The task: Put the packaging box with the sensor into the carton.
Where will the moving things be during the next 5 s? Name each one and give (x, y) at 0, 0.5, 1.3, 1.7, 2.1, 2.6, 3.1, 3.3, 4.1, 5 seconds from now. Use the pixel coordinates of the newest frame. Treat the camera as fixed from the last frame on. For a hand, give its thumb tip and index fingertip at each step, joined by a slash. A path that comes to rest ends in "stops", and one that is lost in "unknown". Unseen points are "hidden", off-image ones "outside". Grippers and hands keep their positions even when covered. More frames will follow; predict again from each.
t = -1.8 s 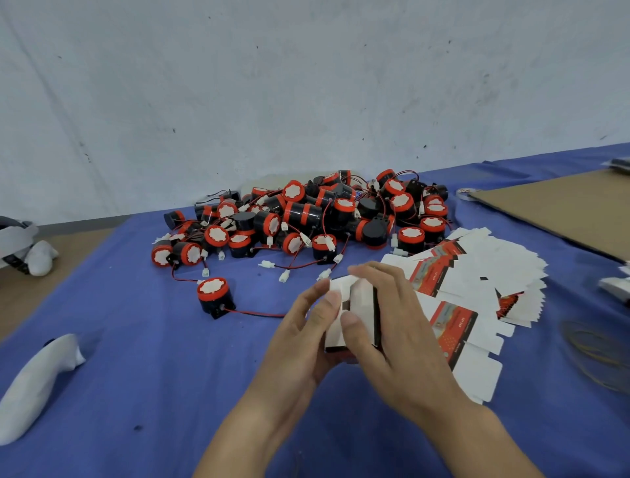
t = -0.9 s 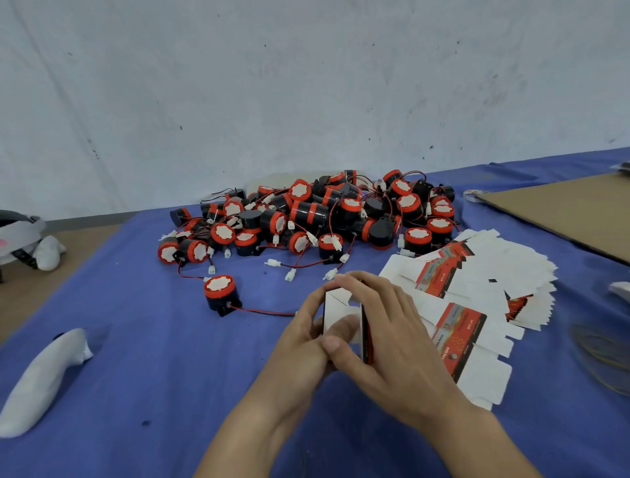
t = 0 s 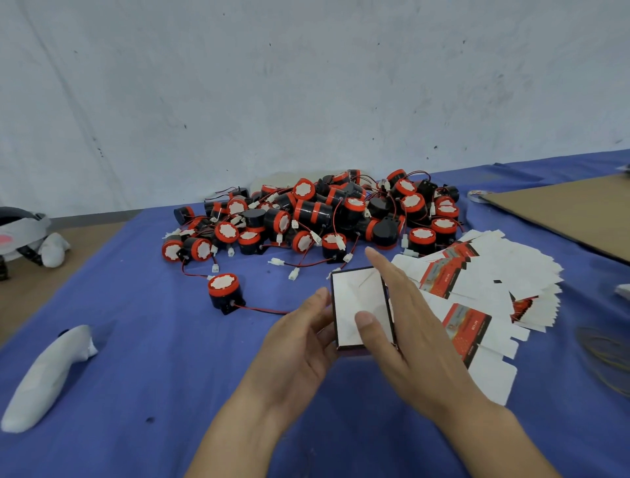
small red and white packaging box: (361, 309) (354, 306) (349, 314) (348, 312) (349, 310) (346, 307) (331, 292) (355, 309) (351, 338) (355, 335)
left hand: (330, 293)/(360, 290) (329, 294)/(355, 288) (348, 295)/(366, 289) (344, 295)/(365, 289) (339, 295)/(361, 286) (334, 292)/(354, 279) (342, 323)/(356, 328) (334, 352)/(349, 334) (236, 324)/(240, 297) (200, 304)/(203, 315)
right hand: (359, 312)/(368, 249) (371, 309)/(362, 257) (362, 302)/(360, 254) (363, 301)/(363, 248) (373, 291)/(367, 247) (371, 285)/(353, 272) (388, 280)/(363, 265) (378, 284)/(362, 262) (334, 348)/(364, 262) (415, 276)/(422, 232)

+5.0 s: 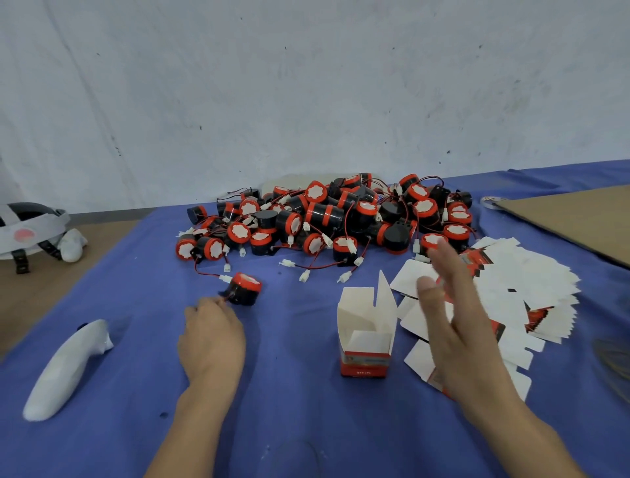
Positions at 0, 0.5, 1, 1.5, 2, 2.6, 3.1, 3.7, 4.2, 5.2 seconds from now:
black and red round sensor with wire: (243, 290) (423, 288) (416, 326) (410, 343) (444, 301) (445, 293) (394, 296) (422, 282) (398, 285) (304, 267)
left hand: (213, 303)/(215, 314) (393, 276)/(399, 266) (375, 271)/(371, 269) (370, 279)/(378, 285) (386, 298)/(402, 277) (414, 310)/(422, 304) (359, 283)/(370, 279) (412, 307)/(400, 270) (369, 282)/(368, 269) (278, 271)/(292, 272)
right hand: (430, 283)/(437, 239) (426, 268)/(427, 234) (427, 274)/(393, 304) (408, 281)/(384, 321) (465, 262)/(437, 238) (479, 270)/(456, 265) (427, 273)/(410, 268) (473, 259)/(421, 267) (424, 270)/(402, 258) (368, 349)/(383, 269)

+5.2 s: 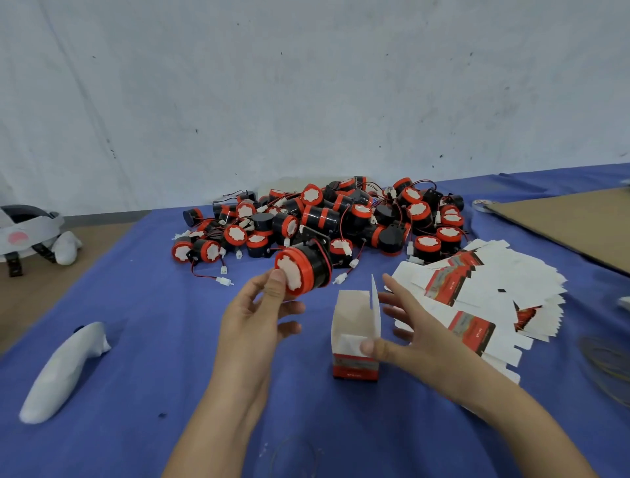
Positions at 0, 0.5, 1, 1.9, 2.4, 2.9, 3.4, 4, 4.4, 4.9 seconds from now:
small red and white packaging box: (355, 338) (353, 343) (363, 317) (341, 339) (382, 357) (387, 360) (387, 360) (393, 362) (388, 356) (380, 334)
black and red round sensor with wire: (303, 268) (315, 294) (332, 300) (350, 339) (379, 346) (382, 342) (382, 340) (383, 341) (380, 334) (373, 315)
left hand: (276, 273)/(289, 274) (288, 295)/(299, 301) (300, 294)/(311, 300) (351, 324)/(338, 320) (378, 347)/(368, 325) (369, 319)/(372, 319) (358, 308)/(367, 315) (359, 313)/(361, 309) (362, 314)/(372, 310) (334, 302)/(346, 306)
right hand: (364, 348)/(378, 270) (339, 384)/(364, 287) (360, 341)/(389, 261) (393, 324)/(371, 293) (380, 341)/(390, 309) (388, 327)/(382, 313) (391, 324)/(384, 311) (392, 330)/(386, 311) (391, 324)/(384, 303) (378, 310)/(374, 291)

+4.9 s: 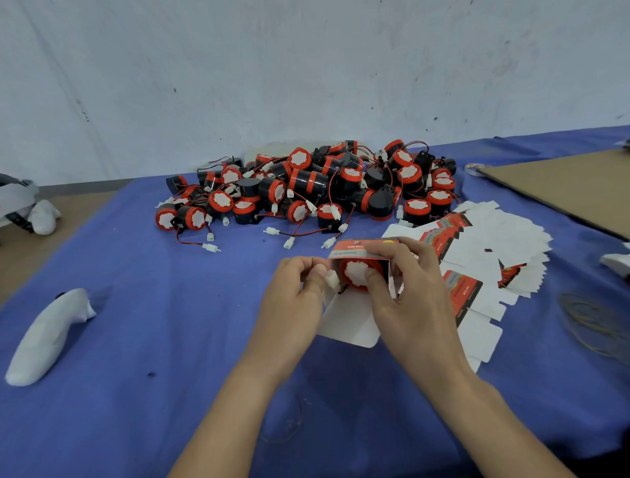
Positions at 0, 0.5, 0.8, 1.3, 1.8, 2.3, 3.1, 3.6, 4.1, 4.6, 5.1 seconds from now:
small red and white packaging box: (358, 281) (353, 281) (358, 280) (359, 276) (350, 265) (348, 268) (332, 292) (317, 308) (329, 300) (322, 305) (350, 291)
black and red round sensor with wire: (358, 273) (351, 277) (357, 276) (359, 273) (346, 267) (345, 271) (333, 287) (318, 303) (329, 293) (322, 301) (350, 282)
left hand: (320, 261)/(331, 265) (324, 255)/(324, 262) (355, 277)/(343, 285) (332, 270)/(340, 267) (322, 257)/(316, 246) (322, 259)/(321, 261) (303, 289)/(317, 265) (297, 288)/(291, 294) (298, 292)/(306, 296) (308, 288)/(293, 298) (296, 263)/(319, 274)
right hand: (364, 268)/(359, 249) (358, 273)/(356, 253) (361, 267)/(363, 252) (367, 264)/(367, 251) (354, 268)/(358, 245) (354, 269)/(357, 249) (343, 281)/(341, 265) (324, 294)/(319, 281) (339, 284)/(335, 270) (329, 294)/(326, 277) (365, 273)/(358, 255)

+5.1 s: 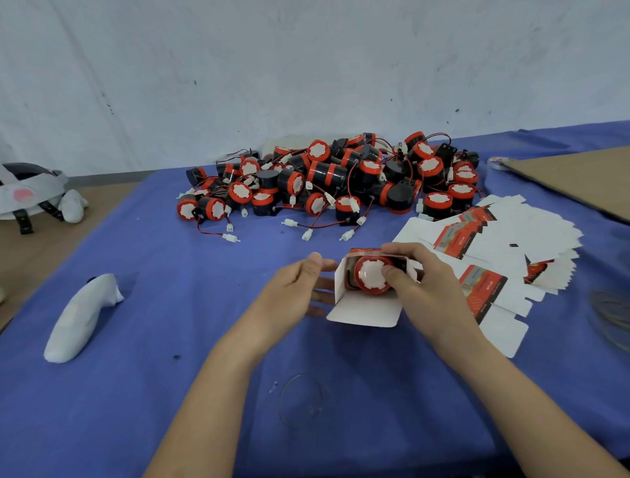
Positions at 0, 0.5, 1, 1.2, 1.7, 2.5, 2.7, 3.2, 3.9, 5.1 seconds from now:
small red and white packaging box: (371, 283) (377, 281) (363, 273) (362, 271) (361, 272) (367, 268) (374, 262) (379, 258) (368, 252) (383, 263)
black and red round sensor with wire: (371, 274) (374, 271) (361, 268) (361, 267) (362, 267) (365, 264) hidden hidden hidden hidden
left hand: (318, 253)/(340, 265) (344, 268)/(345, 246) (337, 256)/(341, 242) (337, 254)/(341, 241) (340, 255)/(342, 238) (349, 254)/(335, 254) (335, 260)/(356, 252) (365, 262)/(368, 245) (360, 257)/(338, 224) (362, 237)/(385, 238)
right hand: (386, 265)/(380, 247) (389, 264)/(382, 243) (405, 237)/(369, 228) (393, 250)/(371, 228) (391, 249)/(370, 233) (391, 246)/(383, 240) (402, 245)/(390, 237) (400, 243)/(394, 241) (374, 257)/(380, 234) (405, 240)/(388, 248)

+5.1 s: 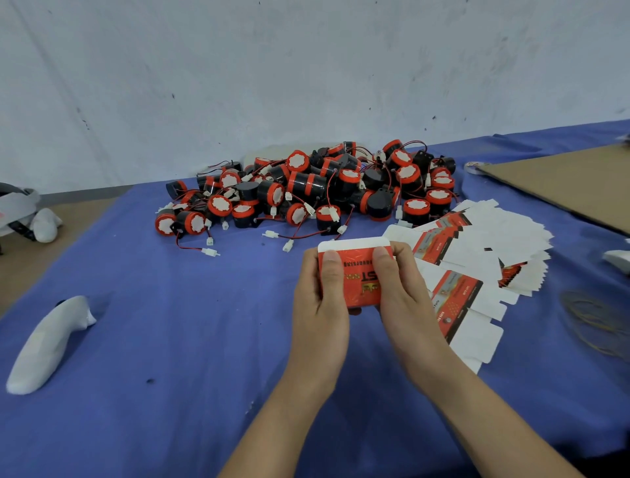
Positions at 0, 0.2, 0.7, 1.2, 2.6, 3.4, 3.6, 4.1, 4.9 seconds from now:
small red and white packaging box: (356, 274) (356, 276) (352, 284) (345, 295) (339, 276) (356, 279) (354, 282) stops
left hand: (333, 249)/(355, 250) (329, 251)/(351, 254) (333, 257)/(347, 267) (327, 272)/(339, 258) (305, 254)/(319, 231) (341, 250)/(351, 260) (340, 252)/(349, 263) (356, 261)/(352, 265) (330, 249)/(356, 259)
right hand: (377, 250)/(361, 258) (377, 250)/(361, 262) (360, 248)/(358, 271) (357, 270)/(340, 257) (362, 265)/(349, 257) (372, 238)/(355, 256) (370, 242)/(358, 263) (367, 245)/(357, 267) (381, 242)/(360, 268)

